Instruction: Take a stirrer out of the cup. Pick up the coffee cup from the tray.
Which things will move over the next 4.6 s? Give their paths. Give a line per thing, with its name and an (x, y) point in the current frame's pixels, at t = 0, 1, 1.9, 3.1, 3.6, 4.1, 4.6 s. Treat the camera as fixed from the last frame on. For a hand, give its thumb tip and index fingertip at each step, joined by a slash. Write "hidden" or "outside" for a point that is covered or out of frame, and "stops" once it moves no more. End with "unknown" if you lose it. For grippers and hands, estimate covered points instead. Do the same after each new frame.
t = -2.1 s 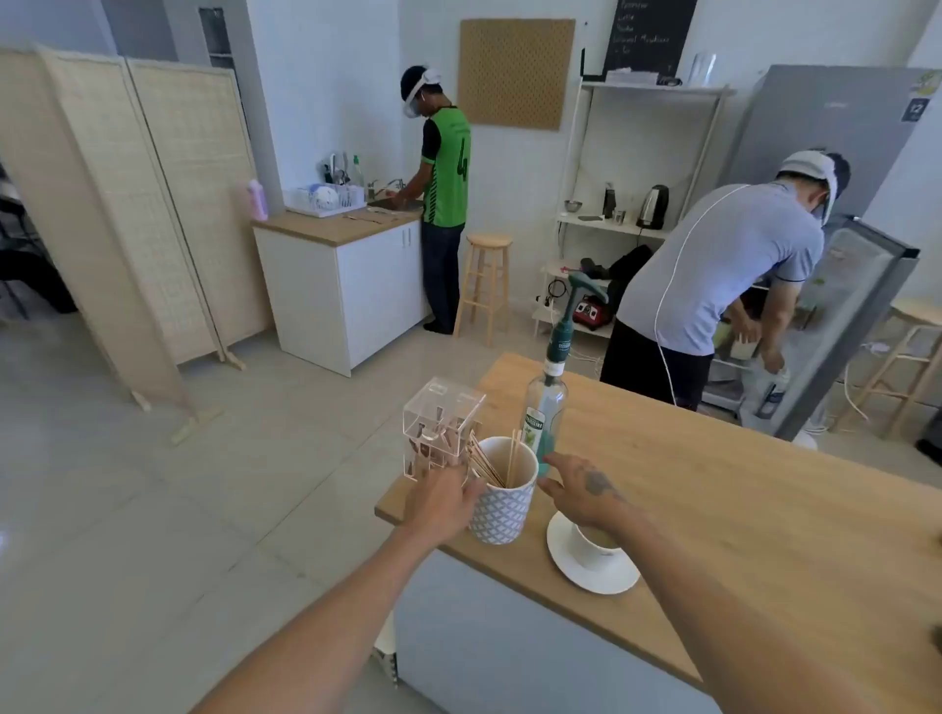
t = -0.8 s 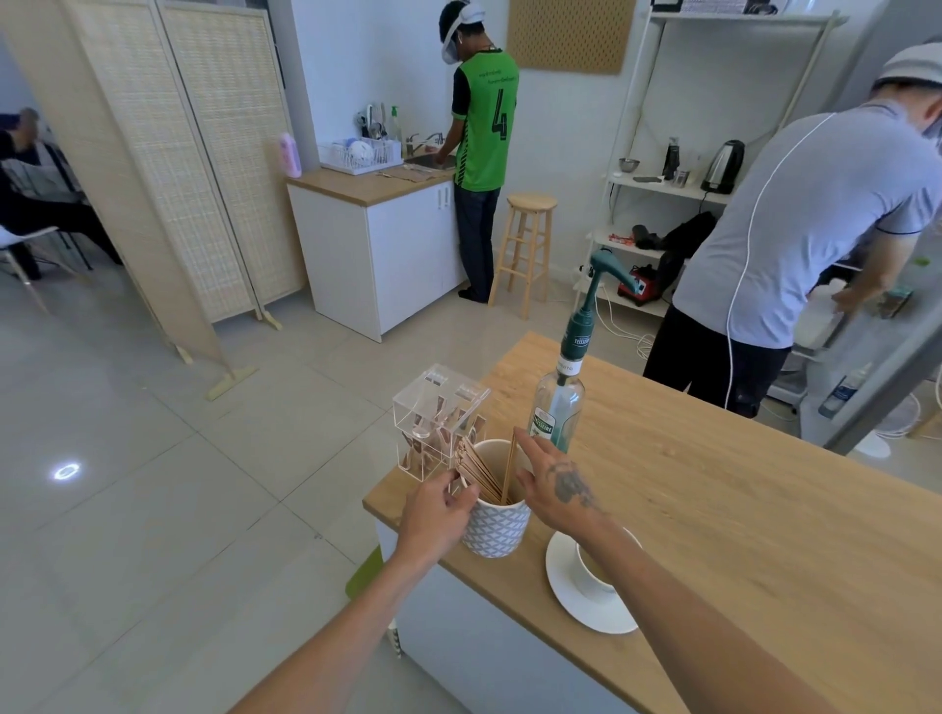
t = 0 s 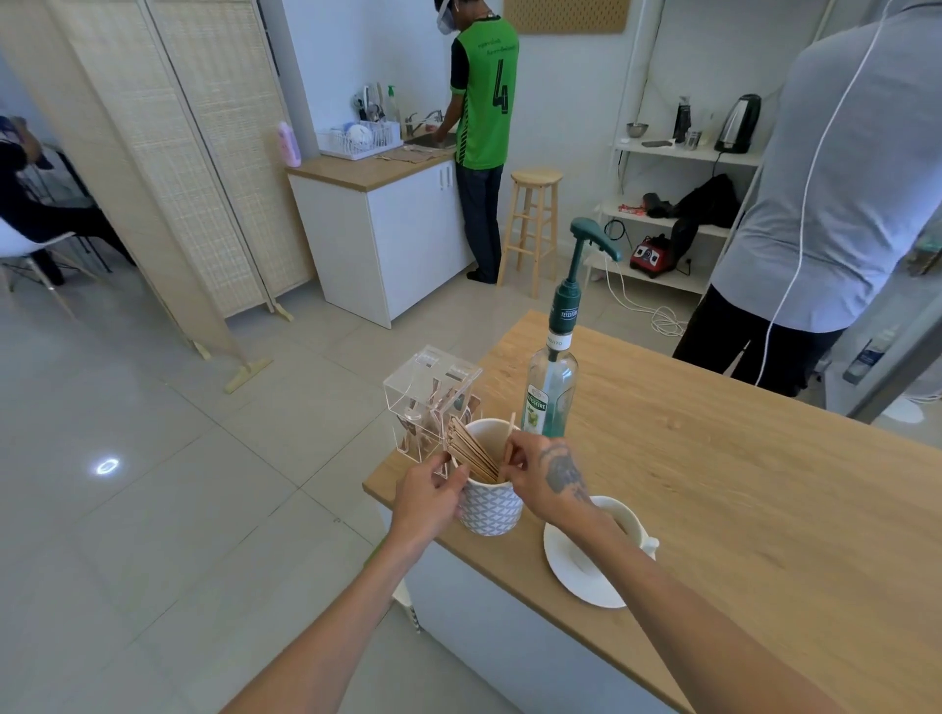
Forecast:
wooden stirrer: (506, 448) (640, 468) (658, 555) (644, 492) stops
white coffee cup: (612, 533) (612, 533) (612, 533) (612, 533) (613, 539) (615, 526) (624, 437)
left hand: (465, 465)/(455, 451) (548, 543)/(537, 519) (564, 540)/(572, 515) (563, 535)/(555, 511) (619, 579)/(604, 498) (627, 562)/(614, 495) (633, 465)/(617, 405)
right hand: (505, 465)/(504, 461) (692, 454)/(730, 434) (673, 563)/(687, 531) (694, 530)/(691, 518) (662, 553)/(656, 557) (660, 540)/(652, 553) (674, 434)/(663, 465)

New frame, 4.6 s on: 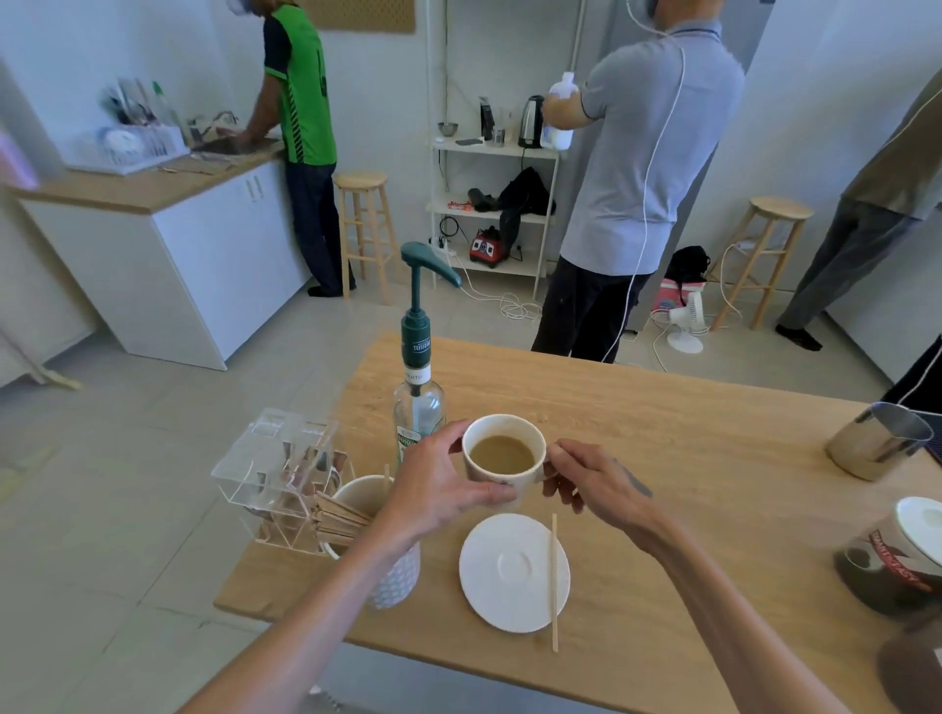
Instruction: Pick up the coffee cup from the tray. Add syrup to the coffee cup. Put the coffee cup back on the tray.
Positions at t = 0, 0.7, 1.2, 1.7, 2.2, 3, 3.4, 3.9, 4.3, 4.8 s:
white coffee cup: (503, 456) (460, 347) (473, 334) (478, 336) (477, 336) (476, 353) (488, 374) (514, 439) (524, 497) (518, 539)
left hand: (519, 493)/(491, 428) (445, 336)/(428, 306) (466, 216)/(449, 254) (452, 247)/(440, 287) (449, 257)/(438, 287) (463, 232)/(444, 274) (376, 234)/(399, 260) (449, 407)/(494, 421) (474, 471)/(510, 490) (482, 519)/(507, 515)
right hand: (549, 446)/(545, 480) (509, 321)/(497, 361) (520, 310)/(507, 353) (526, 310)/(514, 353) (526, 311)/(512, 350) (525, 334)/(516, 373) (540, 363)/(526, 401) (562, 440)/(553, 472) (569, 505)/(561, 533) (563, 546)/(551, 568)

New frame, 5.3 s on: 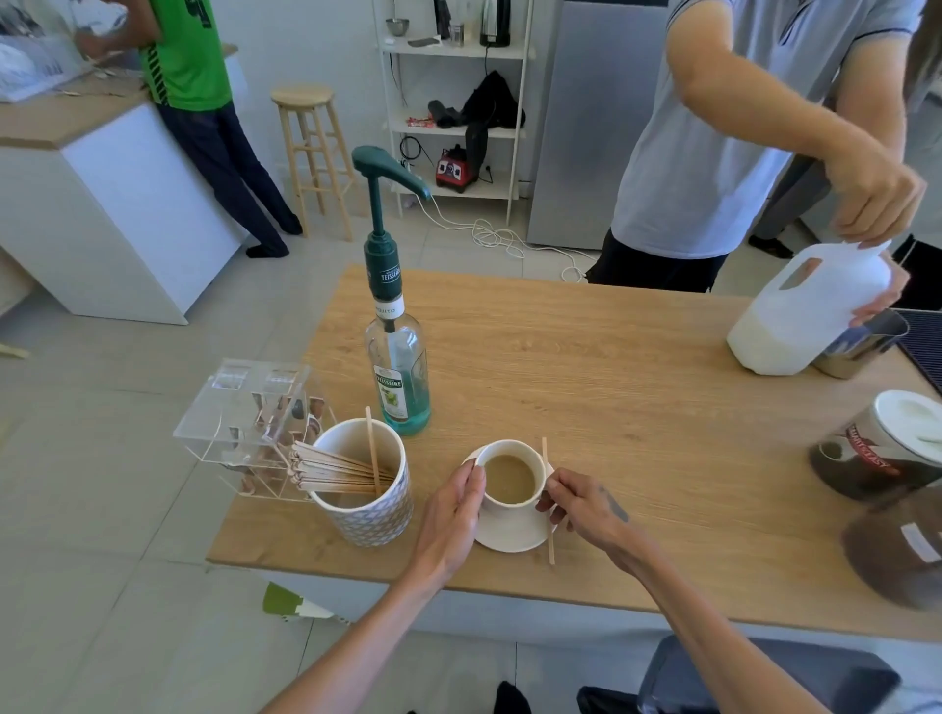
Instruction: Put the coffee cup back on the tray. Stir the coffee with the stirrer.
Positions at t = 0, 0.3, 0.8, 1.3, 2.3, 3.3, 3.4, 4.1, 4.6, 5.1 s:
wooden stirrer: (549, 502) (549, 502) (548, 503) (557, 502) (567, 456) (550, 476) (557, 466) (552, 479) (553, 457) (542, 470)
left hand: (483, 464)/(505, 466) (528, 516)/(492, 455) (528, 528)/(494, 447) (536, 522)/(493, 438) (532, 515)/(500, 452) (531, 515)/(497, 448) (529, 515)/(493, 443) (531, 516)/(492, 446) (531, 516)/(494, 447) (529, 517)/(500, 453)
right hand: (553, 480)/(543, 501) (551, 479)/(544, 492) (545, 443)/(556, 458) (538, 438)/(553, 450) (597, 427)/(596, 437) (571, 453)/(567, 461) (580, 444)/(577, 452) (576, 457)/(569, 465) (576, 447)/(570, 449) (569, 460)/(560, 463)

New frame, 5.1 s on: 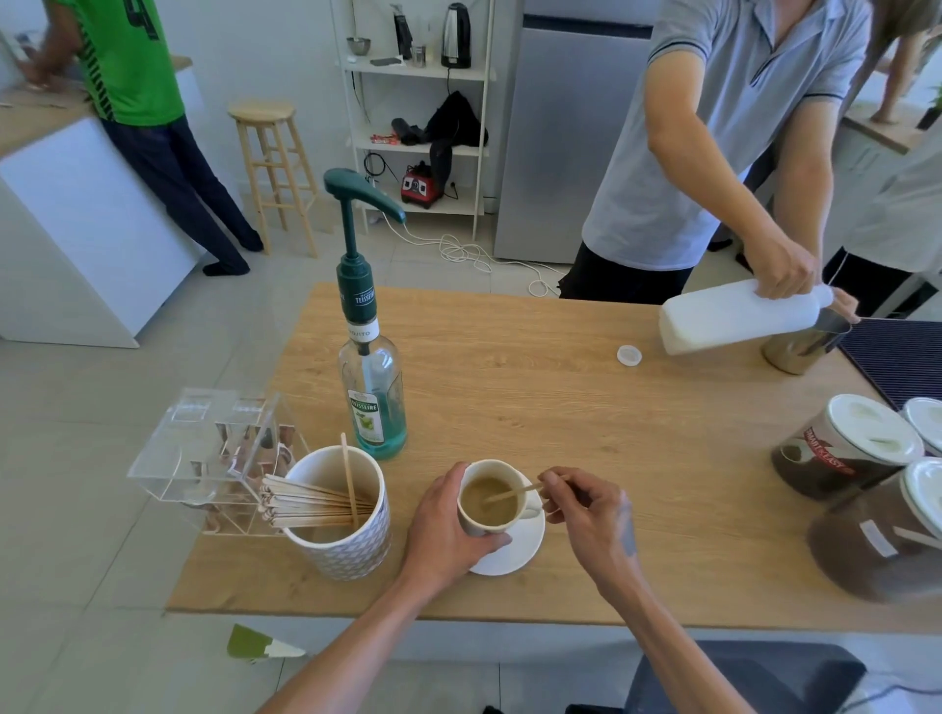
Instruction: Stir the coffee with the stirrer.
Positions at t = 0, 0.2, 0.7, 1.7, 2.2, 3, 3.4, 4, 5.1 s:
wooden stirrer: (524, 489) (534, 482) (520, 486) (521, 481) (534, 495) (529, 477) (520, 487) (519, 487) (549, 483)
right hand: (551, 478)/(543, 481) (565, 468)/(558, 474) (547, 478)/(540, 478) (549, 475)/(542, 474) (568, 472)/(557, 481) (555, 466)/(546, 469) (546, 476)/(538, 480) (548, 475)/(539, 480) (615, 461)/(603, 477)

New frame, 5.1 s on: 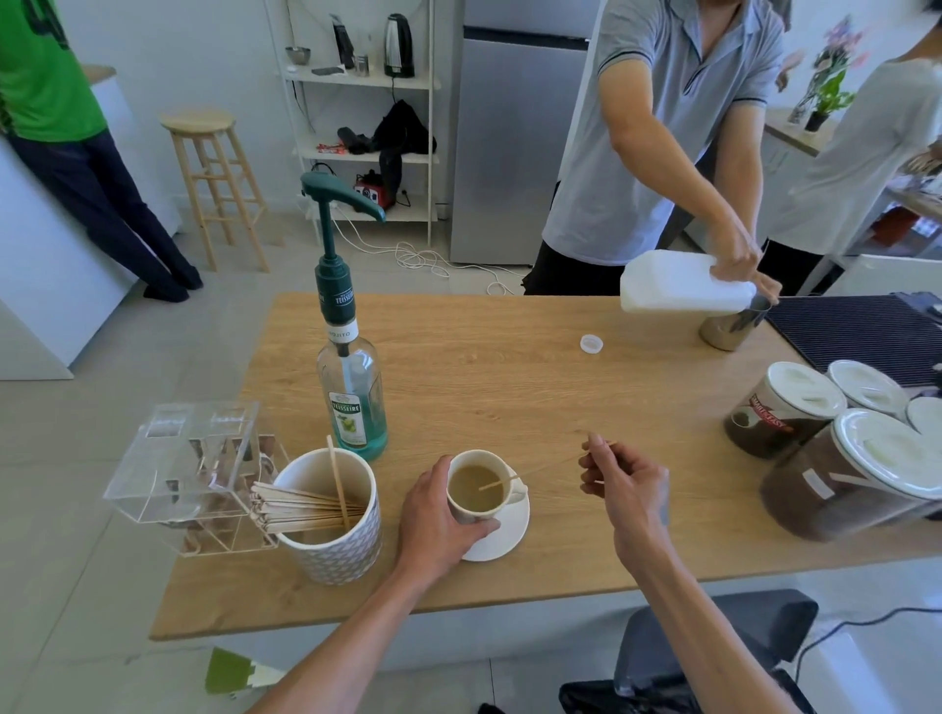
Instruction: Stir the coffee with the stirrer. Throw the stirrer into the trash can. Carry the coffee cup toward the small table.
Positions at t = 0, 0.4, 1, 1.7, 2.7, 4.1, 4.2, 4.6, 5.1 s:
wooden stirrer: (533, 464) (538, 477) (585, 494) outside hidden hidden hidden hidden hidden
white coffee cup: (478, 486) (478, 484) (478, 487) (477, 487) (477, 487) (477, 487) (477, 487) (482, 488) (535, 505)
white saucer: (484, 514) (484, 514) (484, 514) (484, 514) (484, 514) (475, 508) (474, 508) (478, 511) (526, 526)
left hand: (501, 522)/(458, 460) (505, 524)/(461, 464) (511, 534)/(449, 463) (676, 617)/(666, 569) (685, 609)/(667, 567) (440, 507)/(425, 507) (444, 506)/(428, 506) (445, 511)/(428, 501) (487, 519)/(476, 503)
right hand: (592, 436)/(582, 452) (594, 449)/(584, 461) (660, 478)/(643, 485) outside outside (519, 504)/(524, 499) (517, 508)/(523, 501) (519, 513)/(525, 505) (577, 537)/(583, 528)

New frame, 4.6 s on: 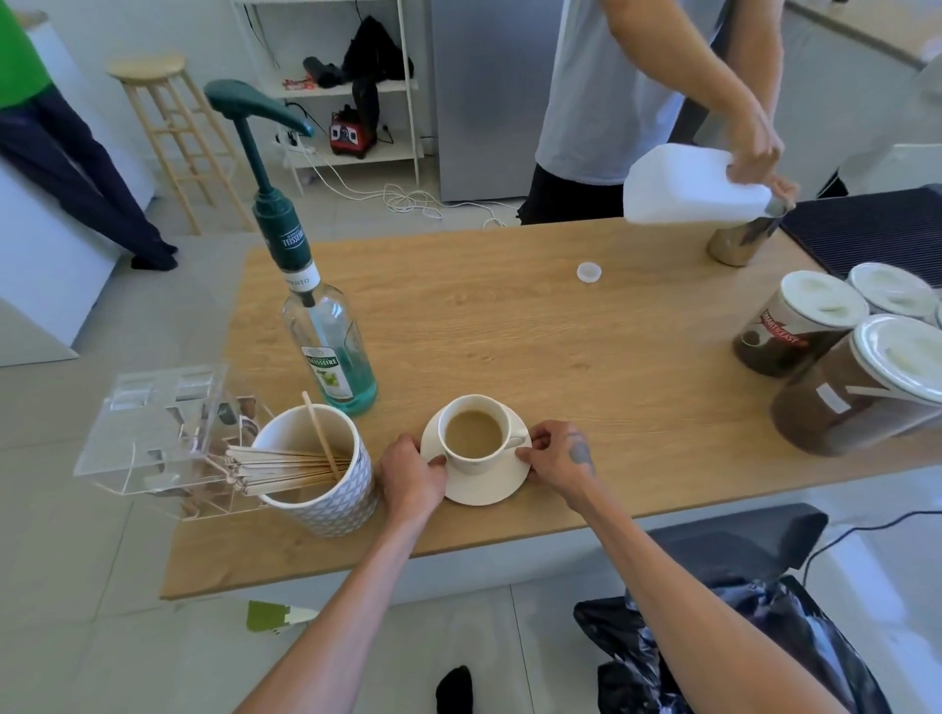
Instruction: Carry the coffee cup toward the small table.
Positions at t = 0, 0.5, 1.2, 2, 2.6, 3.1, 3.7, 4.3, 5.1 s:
white coffee cup: (475, 433) (530, 445) (848, 648) outside hidden hidden hidden hidden hidden
white saucer: (475, 455) (525, 467) (798, 654) outside hidden hidden hidden hidden hidden
left hand: (441, 458)/(425, 450) (484, 462)/(472, 447) (749, 604)/(748, 582) outside unknown
right hand: (518, 453)/(523, 446) (577, 473)/(583, 463) outside/(896, 710) outside unknown

